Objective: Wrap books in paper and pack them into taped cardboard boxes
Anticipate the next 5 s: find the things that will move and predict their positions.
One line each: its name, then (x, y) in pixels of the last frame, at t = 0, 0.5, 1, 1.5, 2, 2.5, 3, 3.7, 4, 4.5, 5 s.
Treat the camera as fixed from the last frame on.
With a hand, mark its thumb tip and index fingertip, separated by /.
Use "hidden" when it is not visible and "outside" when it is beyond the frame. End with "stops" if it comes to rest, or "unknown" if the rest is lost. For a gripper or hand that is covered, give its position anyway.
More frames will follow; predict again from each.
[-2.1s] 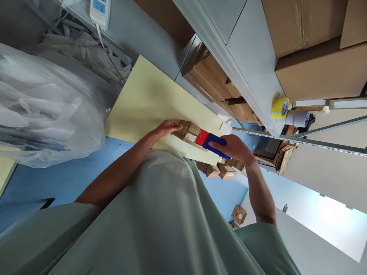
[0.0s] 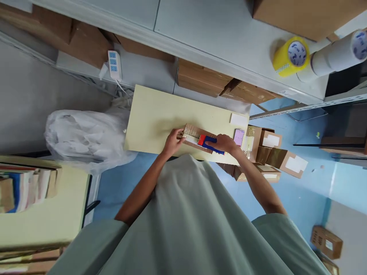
small cardboard box with white labels: (195, 137) (199, 137) (203, 140) (202, 140) (202, 140) (203, 141) (188, 128) (174, 132) (174, 132) (175, 129) (174, 128)
orange and blue tape dispenser: (211, 144) (211, 145) (238, 160) (229, 156) (226, 154) (220, 146) (213, 138) (198, 156) (201, 161) (202, 150) (200, 147)
left hand: (184, 138)/(184, 130) (191, 131)/(189, 128) (192, 132)/(190, 129) (192, 131)/(189, 129) (191, 132)/(189, 130) (191, 132)/(188, 131) (173, 139)/(170, 138) (160, 146)/(157, 137) (172, 145)/(173, 135) (186, 138)/(190, 128) (185, 138)/(189, 128)
right hand: (206, 143)/(215, 145) (208, 143)/(211, 142) (234, 158)/(240, 164) (227, 155)/(230, 156) (221, 154)/(223, 155) unknown

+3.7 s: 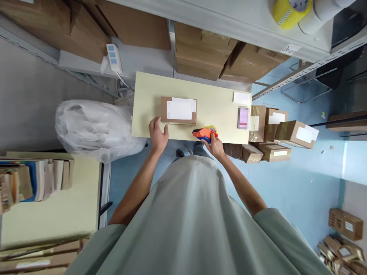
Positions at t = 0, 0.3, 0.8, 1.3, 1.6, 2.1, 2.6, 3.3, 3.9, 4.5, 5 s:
small cardboard box with white labels: (178, 110) (178, 110) (178, 110) (178, 109) (178, 109) (178, 110) (179, 110) (188, 109) (185, 108) (187, 111) (187, 113)
orange and blue tape dispenser: (205, 134) (208, 138) (208, 129) (206, 126) (207, 126) (206, 126) (205, 127) (221, 109) (213, 114) (203, 126) (210, 116)
left hand: (166, 125)/(162, 117) (179, 121)/(178, 113) (191, 117)/(193, 107) (190, 117)/(193, 107) (191, 117)/(193, 107) (193, 115)/(194, 105) (202, 109)/(199, 102) (205, 117)/(206, 112) (199, 102)/(190, 93) (203, 109)/(203, 105) (203, 113)/(202, 107)
right hand: (201, 139)/(209, 135) (204, 143)/(210, 138) (203, 135)/(207, 129) (201, 132)/(206, 125) (201, 132)/(206, 125) (201, 131)/(207, 126) (202, 133)/(204, 130) (221, 114)/(220, 111) (216, 117)/(211, 115) (205, 130)/(201, 130) (214, 120)/(210, 117)

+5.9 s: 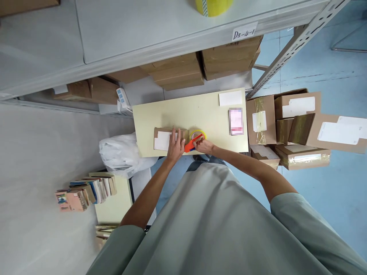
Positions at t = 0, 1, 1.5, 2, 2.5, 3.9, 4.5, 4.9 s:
small cardboard box with white labels: (170, 140) (170, 139) (168, 139) (164, 144) (164, 144) (163, 132) (170, 135) (170, 135)
orange and blue tape dispenser: (195, 141) (198, 118) (191, 118) (164, 93) (119, 19) (120, 26) stops
left hand: (184, 140)/(181, 129) (184, 142)/(186, 134) (185, 143)/(189, 135) (132, 113)/(137, 105) (36, 56)/(55, 54) (148, 130)/(153, 129) (157, 137)/(160, 136) (162, 134)/(161, 139)
right hand: (198, 144)/(195, 142) (196, 125)/(198, 120) (186, 124)/(189, 124) (139, 106)/(158, 94) (92, 32)/(100, 9) (181, 136)/(185, 137) stops

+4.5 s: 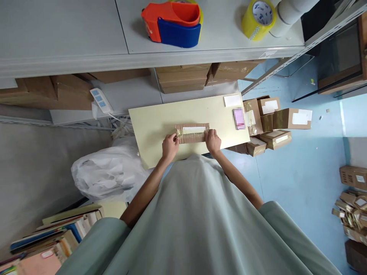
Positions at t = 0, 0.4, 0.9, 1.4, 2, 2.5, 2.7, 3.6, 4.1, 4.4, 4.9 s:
small cardboard box with white labels: (192, 134) (193, 133) (198, 130) (202, 127) (198, 128) stops
white adhesive label: (232, 100) (232, 100) (232, 100) (232, 100) (232, 100) (232, 100) (232, 100) (232, 98) (245, 93) (247, 95) (252, 101)
left hand: (178, 138)/(179, 137) (183, 134)/(179, 140) (182, 136)/(184, 138) (190, 142)/(192, 141) (214, 114)/(214, 113) (221, 107)/(221, 105) (220, 107)/(221, 105) (228, 99)/(228, 100) (237, 100)/(236, 94) (232, 106)/(234, 98) (234, 108)/(235, 99)
right hand: (206, 130)/(207, 133) (203, 131)/(206, 134) (212, 134)/(210, 137) (219, 136)/(216, 131) (240, 109)/(236, 111) (236, 101)/(234, 103) (235, 102)/(233, 104) (233, 101)/(236, 93) (253, 90)/(248, 95) (254, 93)/(249, 100) (260, 102)/(253, 106)

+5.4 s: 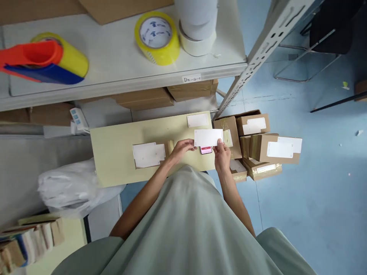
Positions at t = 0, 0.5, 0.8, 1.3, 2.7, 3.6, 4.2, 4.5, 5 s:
white adhesive label: (208, 137) (175, 154) (153, 166) (92, 188) (2, 215) (28, 201) (69, 173) (62, 179) (74, 181)
left hand: (194, 146)/(197, 146) (164, 175)/(165, 177) (137, 189)/(140, 190) (69, 218)/(82, 212) (1, 224)/(12, 223) (28, 205)/(30, 208) (50, 179)/(49, 180) unknown
right hand: (220, 138)/(218, 147) (189, 149)/(195, 158) (169, 160)/(178, 167) (107, 182)/(126, 186) (45, 201)/(70, 187) (27, 205)/(36, 202) (65, 179)/(79, 179) (56, 185)/(71, 185) (75, 187)/(85, 187)

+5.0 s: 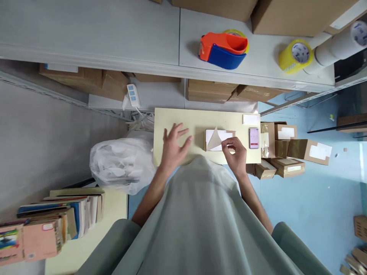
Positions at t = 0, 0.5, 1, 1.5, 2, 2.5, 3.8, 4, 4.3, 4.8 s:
white adhesive label: (215, 140) (232, 144) (235, 143) (233, 144) (230, 147) (224, 145) (219, 142) (221, 141) (219, 141) (216, 142)
left hand: (192, 137)/(186, 127) (232, 146)/(224, 148) (229, 143)/(223, 143) (226, 145)/(221, 145) (224, 147)/(218, 149) (219, 144)/(212, 146) (212, 138)/(208, 138) (232, 144)/(226, 134) (228, 149)/(224, 136) (214, 153)/(211, 139)
right hand: (223, 143)/(222, 146) (232, 152)/(229, 153) (247, 146)/(242, 149) (249, 146)/(245, 149) (244, 148)/(241, 152) (235, 142)/(235, 149) (230, 142)/(229, 140) (221, 149)/(221, 137) (220, 148)/(220, 136) (219, 149)/(223, 135)

